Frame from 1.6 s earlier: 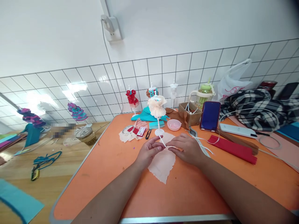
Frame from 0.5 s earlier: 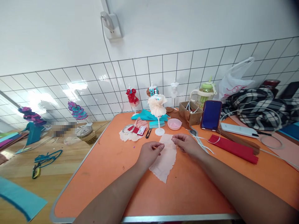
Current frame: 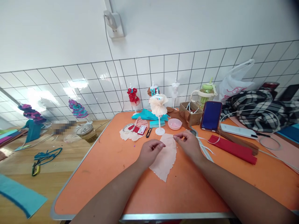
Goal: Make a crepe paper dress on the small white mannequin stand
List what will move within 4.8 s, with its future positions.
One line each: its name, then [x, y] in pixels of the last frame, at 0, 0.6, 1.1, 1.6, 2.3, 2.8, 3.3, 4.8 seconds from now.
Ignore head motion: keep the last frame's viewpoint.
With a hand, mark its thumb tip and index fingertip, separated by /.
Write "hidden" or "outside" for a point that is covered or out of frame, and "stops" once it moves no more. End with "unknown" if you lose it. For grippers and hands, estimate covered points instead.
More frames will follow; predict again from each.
thin white tape backing strip: hidden [166, 144] [166, 145] [166, 145] [173, 138] [185, 123] hidden hidden
left hand: [162, 143]/[163, 148] [164, 146]/[166, 146] [165, 147]/[166, 148] [166, 148]/[165, 151] [162, 144]/[159, 145] [154, 142]/[153, 142] [154, 139]/[155, 140] [161, 146]/[162, 146]
right hand: [175, 137]/[174, 138] [167, 145]/[164, 144] [167, 146]/[164, 145] [168, 146]/[165, 146] [179, 136]/[179, 138] [190, 122]/[191, 122] [195, 108]/[194, 108] [183, 140]/[182, 142]

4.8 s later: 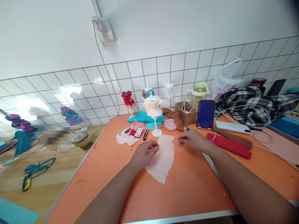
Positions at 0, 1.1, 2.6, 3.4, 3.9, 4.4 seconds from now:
left hand: [158, 149]/[159, 148] [168, 157]/[169, 158] [165, 148]/[167, 155] [166, 158]/[169, 161] [163, 161]/[165, 161] [164, 161]/[165, 161]
right hand: [180, 140]/[179, 143] [172, 151]/[171, 152] [174, 144]/[172, 147] [196, 142]/[197, 141] stops

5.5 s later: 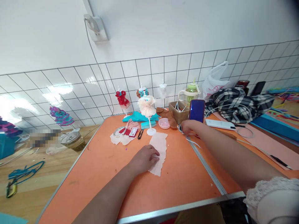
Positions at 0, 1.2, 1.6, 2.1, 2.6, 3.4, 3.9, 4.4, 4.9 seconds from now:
pale peach crepe paper sheet: [160, 152] [159, 152] [157, 158] [157, 151] [158, 148] [158, 148] [158, 149] [159, 149] [159, 152]
left hand: [158, 158]/[160, 157] [158, 157]/[159, 153] [160, 147]/[162, 149] [159, 147]/[159, 155] [160, 152]/[162, 159] [161, 154]/[164, 160] [161, 155]/[163, 161] [161, 153]/[163, 160] [164, 152]/[165, 151]
right hand: [183, 134]/[183, 131] [181, 129]/[181, 132] [159, 142]/[156, 138] [167, 133]/[166, 135] [185, 131]/[184, 131] [186, 137]/[189, 132] [185, 137]/[187, 136] [180, 132]/[184, 132] [166, 137]/[170, 139]

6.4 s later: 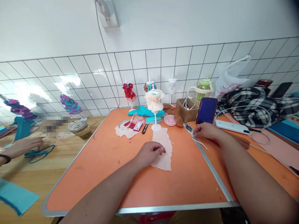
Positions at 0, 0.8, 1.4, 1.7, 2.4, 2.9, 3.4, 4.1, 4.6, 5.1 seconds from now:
pale peach crepe paper sheet: [163, 147] [164, 147] [163, 147] [163, 147] [163, 147] [159, 145] [161, 154] [166, 168] [167, 173] [168, 172]
left hand: [163, 150]/[165, 153] [164, 150]/[166, 154] [164, 150]/[166, 153] [164, 150]/[166, 154] [163, 150]/[166, 153] [154, 166]/[154, 160] [162, 166]/[160, 146] [161, 160]/[156, 142] [162, 166]/[161, 144] [164, 155]/[156, 135]
right hand: [195, 135]/[195, 135] [197, 136]/[194, 137] [193, 132]/[191, 133] [194, 132]/[192, 132] [194, 128]/[192, 129] [162, 170]/[163, 165] [166, 146]/[162, 143] [161, 148]/[158, 138] [160, 146]/[158, 137] [165, 144]/[164, 144]

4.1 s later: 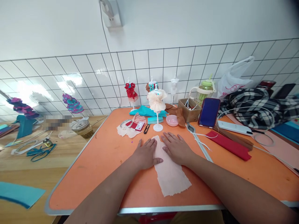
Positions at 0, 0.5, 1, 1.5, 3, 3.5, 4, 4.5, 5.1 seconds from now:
pale peach crepe paper sheet: [168, 168] [169, 173] [170, 172] [170, 172] [158, 141] [159, 141] [157, 140] [159, 139] [163, 138]
left hand: [163, 159]/[158, 142] [164, 165]/[163, 144] [166, 155]/[158, 134] [162, 145]/[157, 150] [159, 162]/[163, 162] [154, 157]/[159, 154] [155, 154]/[158, 158] stops
right hand: [163, 148]/[160, 137] [162, 145]/[160, 137] [167, 144]/[165, 143] [166, 142]/[166, 140] [171, 165]/[165, 161] [166, 157]/[164, 159] [165, 156]/[164, 156] [166, 154]/[164, 155] [166, 153]/[166, 156]

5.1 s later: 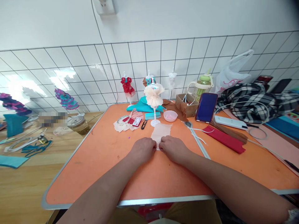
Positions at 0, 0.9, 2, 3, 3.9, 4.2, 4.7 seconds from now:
pale peach crepe paper sheet: [160, 133] [160, 135] [156, 136] [159, 138] [159, 141] [159, 143] [159, 144]

